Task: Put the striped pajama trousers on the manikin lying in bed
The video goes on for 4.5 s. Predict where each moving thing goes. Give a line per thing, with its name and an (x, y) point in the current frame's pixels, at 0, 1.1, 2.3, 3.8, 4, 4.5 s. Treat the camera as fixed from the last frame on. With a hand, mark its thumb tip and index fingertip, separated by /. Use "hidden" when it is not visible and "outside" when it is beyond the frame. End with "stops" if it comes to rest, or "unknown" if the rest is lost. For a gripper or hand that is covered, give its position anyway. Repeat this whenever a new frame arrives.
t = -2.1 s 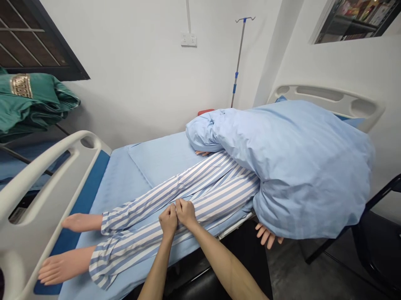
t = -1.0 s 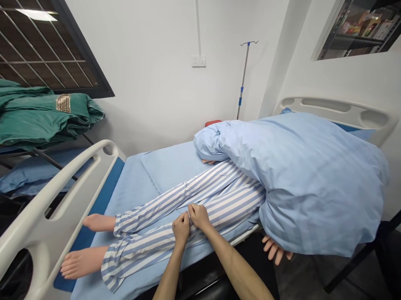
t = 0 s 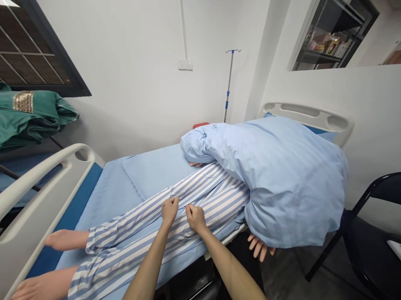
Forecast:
left hand: (177, 198)/(174, 207) (189, 185)/(190, 195) (203, 199)/(200, 210) (213, 200)/(211, 210) (215, 185)/(213, 194) (226, 186)/(222, 194)
right hand: (187, 206)/(187, 216) (200, 201)/(200, 211) (207, 204)/(208, 214) (215, 189)/(218, 198) (223, 183)/(225, 193) (227, 184)/(230, 192)

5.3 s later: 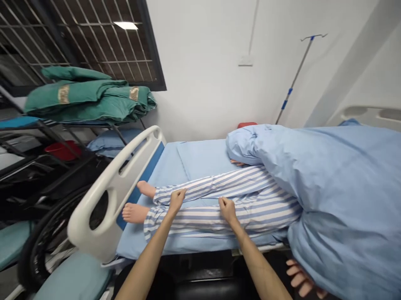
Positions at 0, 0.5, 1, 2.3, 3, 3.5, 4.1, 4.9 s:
left hand: (188, 188)/(182, 199) (161, 197)/(158, 208) (162, 197)/(164, 207) (194, 190)/(194, 201) (213, 195)/(213, 206) (227, 195)/(226, 207) (242, 194)/(243, 205) (271, 188)/(270, 197)
right hand: (221, 197)/(224, 207) (164, 202)/(167, 213) (165, 198)/(167, 209) (196, 191)/(196, 201) (215, 195)/(213, 206) (229, 196)/(225, 206) (247, 195)/(242, 203) (279, 187)/(272, 195)

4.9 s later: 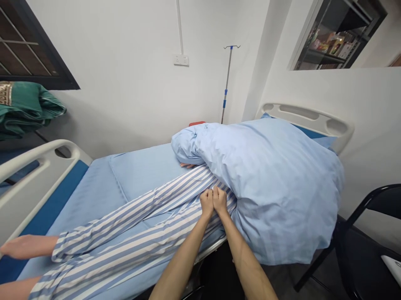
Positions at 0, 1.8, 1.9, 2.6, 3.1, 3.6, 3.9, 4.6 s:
right hand: (215, 185)/(212, 195) (101, 232)/(102, 247) (104, 224)/(106, 240) (146, 216)/(147, 229) (165, 210)/(167, 223) (188, 202)/(186, 213) (199, 193)/(196, 203) (218, 189)/(216, 197)

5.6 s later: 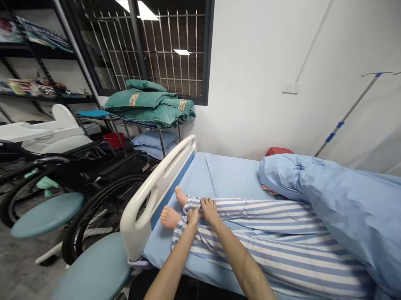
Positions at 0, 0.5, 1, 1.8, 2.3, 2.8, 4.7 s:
manikin's right leg in striped pajamas: (232, 208) (226, 211) (235, 199) (265, 171) (233, 213) (261, 182) (270, 187)
right hand: (203, 213)/(201, 201) (194, 204)/(192, 203) (204, 186)/(202, 187) (237, 146)/(239, 139) (200, 209)/(198, 205) (228, 162)/(228, 161) unknown

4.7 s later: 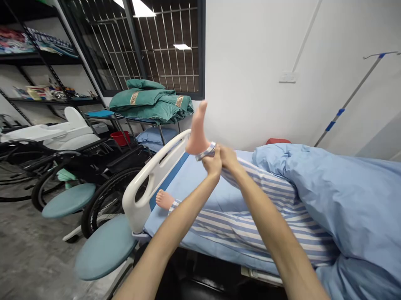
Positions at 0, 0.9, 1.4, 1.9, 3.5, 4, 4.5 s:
manikin's right leg in striped pajamas: (247, 171) (231, 183) (222, 194) stops
manikin's left leg in striped pajamas: (226, 225) (226, 225) (226, 225) (204, 217) (267, 180) (222, 227) (224, 221)

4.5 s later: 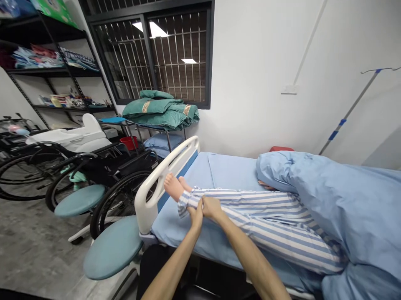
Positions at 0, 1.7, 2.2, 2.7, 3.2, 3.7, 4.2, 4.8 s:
manikin's left leg in striped pajamas: (233, 218) (229, 226) (226, 228) (239, 210) (289, 182) (273, 184) (231, 222) (222, 222)
right hand: (201, 206)/(203, 203) (201, 223)/(201, 215) (198, 225)/(200, 215) (207, 197)/(210, 190) (277, 160)/(275, 154) (260, 167)/(260, 160) (202, 219)/(205, 207) (230, 215)/(231, 214)

